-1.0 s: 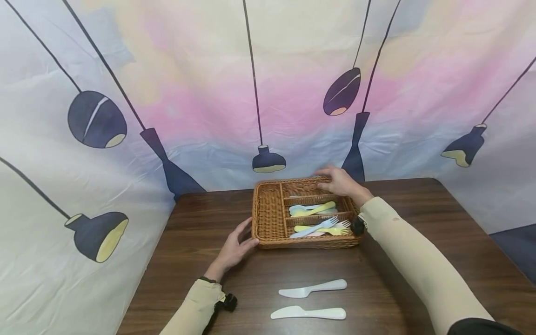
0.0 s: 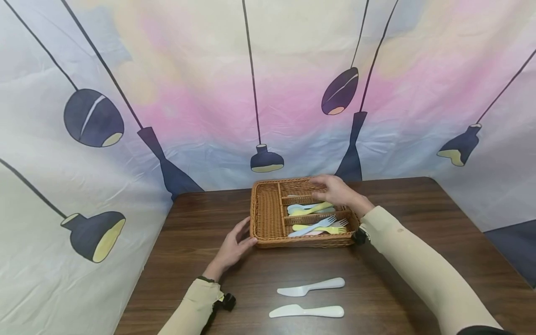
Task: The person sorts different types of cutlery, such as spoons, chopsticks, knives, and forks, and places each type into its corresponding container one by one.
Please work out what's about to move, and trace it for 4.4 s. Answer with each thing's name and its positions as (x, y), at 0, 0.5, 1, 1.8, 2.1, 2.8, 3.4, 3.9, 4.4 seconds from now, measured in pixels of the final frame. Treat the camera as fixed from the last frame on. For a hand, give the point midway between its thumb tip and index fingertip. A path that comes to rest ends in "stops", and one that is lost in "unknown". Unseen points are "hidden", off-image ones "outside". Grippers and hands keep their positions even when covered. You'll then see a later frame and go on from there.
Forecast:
pale blue-white plastic knife: (312, 287) (312, 287) (312, 287) (312, 287) (312, 287) (312, 287) (312, 290) (311, 283) (312, 252)
right hand: (303, 188) (304, 201) (312, 220) (307, 253) (305, 268) (306, 286) (309, 292) (310, 283) (311, 252)

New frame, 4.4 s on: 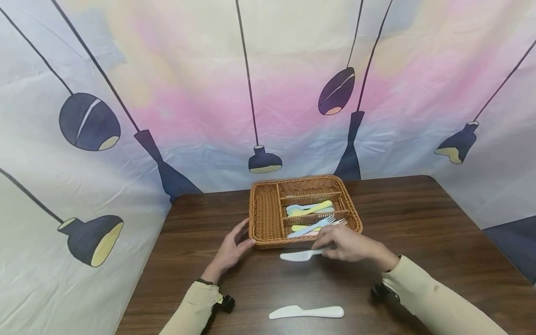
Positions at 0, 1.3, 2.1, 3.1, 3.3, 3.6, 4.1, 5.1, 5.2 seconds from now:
pale blue-white plastic knife: (311, 253) (306, 194) (310, 194) stops
right hand: (310, 253) (306, 194) (304, 182) (303, 191) (301, 199) (300, 212) (298, 239) (299, 299) (300, 302)

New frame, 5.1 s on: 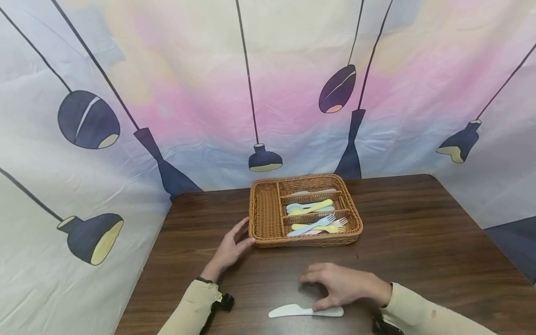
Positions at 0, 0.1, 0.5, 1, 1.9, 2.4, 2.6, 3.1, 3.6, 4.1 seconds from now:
white plastic knife: (307, 311) (307, 311) (306, 311) (309, 304) (310, 252) (306, 220) (305, 210) (304, 195) (306, 185) (308, 188)
right hand: (299, 298) (299, 301) (302, 307) (308, 308) (313, 256) (308, 222) (308, 212) (306, 196) (308, 186) (306, 178)

